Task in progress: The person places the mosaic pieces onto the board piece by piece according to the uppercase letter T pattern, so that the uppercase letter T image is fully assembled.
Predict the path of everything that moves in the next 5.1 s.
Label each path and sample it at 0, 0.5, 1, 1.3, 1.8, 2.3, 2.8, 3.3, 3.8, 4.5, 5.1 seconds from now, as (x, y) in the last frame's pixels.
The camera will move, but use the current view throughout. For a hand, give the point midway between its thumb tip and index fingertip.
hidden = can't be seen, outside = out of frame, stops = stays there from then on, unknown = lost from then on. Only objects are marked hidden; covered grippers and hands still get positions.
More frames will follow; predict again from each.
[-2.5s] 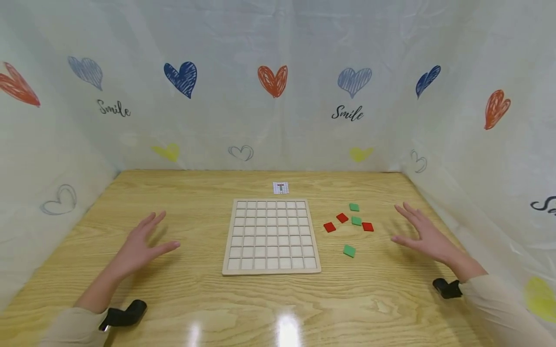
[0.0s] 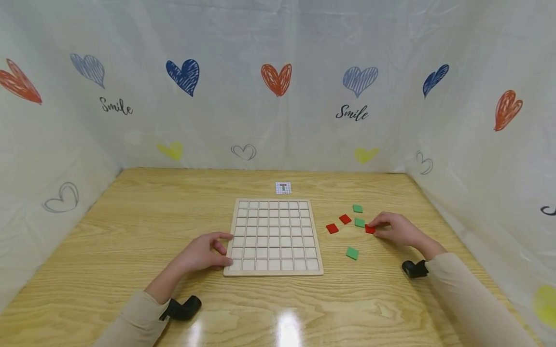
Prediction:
red square tile: (370, 229) (369, 229) (364, 224) (357, 222) (347, 220) (336, 218) (328, 216) (319, 214) (309, 214) (296, 213) (282, 211)
right hand: (371, 232) (369, 231) (365, 227) (358, 224) (347, 223) (337, 222) (328, 219) (318, 216) (306, 216) (294, 215) (280, 214)

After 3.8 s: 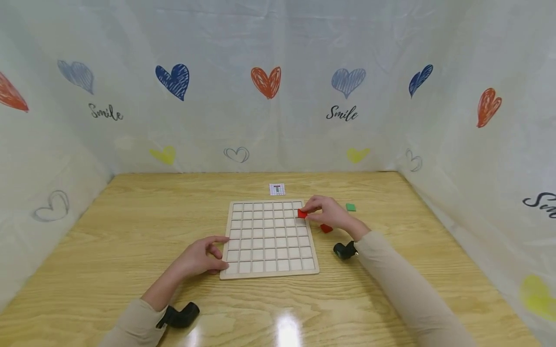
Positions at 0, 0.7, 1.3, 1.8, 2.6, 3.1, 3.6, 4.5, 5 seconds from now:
red square tile: (302, 214) (290, 213) (276, 212) (266, 212) (259, 213) stops
right hand: (300, 216) (288, 215) (274, 214) (264, 215) (255, 214) (253, 216) (254, 216) (268, 223) (280, 227)

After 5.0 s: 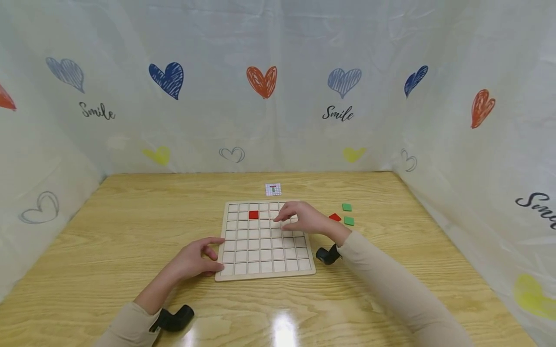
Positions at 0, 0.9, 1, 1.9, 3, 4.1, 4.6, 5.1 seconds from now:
red square tile: (334, 217) (334, 217) (334, 217) (334, 217) (334, 218) (323, 218) (308, 217) (295, 214)
right hand: (276, 228) (303, 227) (305, 227) (325, 225) (333, 221) (319, 220) (304, 219) (290, 218)

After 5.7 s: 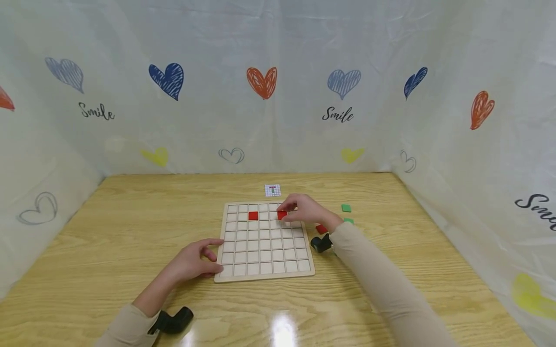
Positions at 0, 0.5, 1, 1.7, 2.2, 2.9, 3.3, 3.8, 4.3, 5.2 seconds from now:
red square tile: (281, 215) (273, 214) (265, 215) stops
right hand: (276, 217) (268, 217) (260, 217) (257, 218) (261, 215) (275, 223) (287, 226) (303, 227) (317, 232) (318, 232)

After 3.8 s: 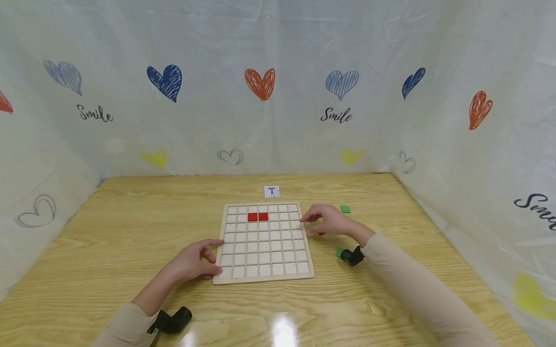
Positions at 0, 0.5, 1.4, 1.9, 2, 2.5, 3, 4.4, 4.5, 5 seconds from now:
red square tile: (321, 233) (321, 233) (319, 230) (312, 227) (310, 227) (300, 225) (291, 223) (274, 216) stops
right hand: (302, 228) (316, 233) (317, 233) (309, 229) (307, 229) (298, 228) (288, 225) (270, 218) stops

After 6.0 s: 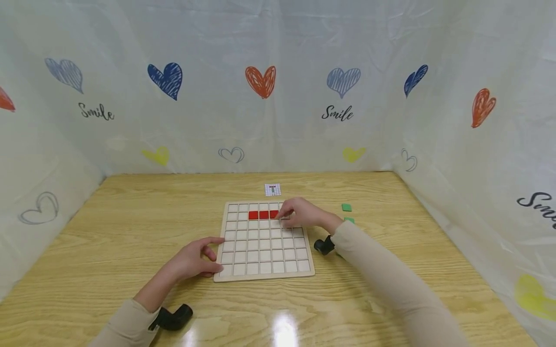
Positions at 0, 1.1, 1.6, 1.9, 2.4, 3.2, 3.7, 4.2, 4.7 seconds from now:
green square tile: hidden (342, 252) (342, 252) (342, 252) (342, 252) (342, 253) (330, 247) (320, 243) (309, 239)
right hand: (276, 225) (306, 240) (320, 245) (326, 249) (335, 258) (338, 258) (328, 252) (316, 248) (305, 244)

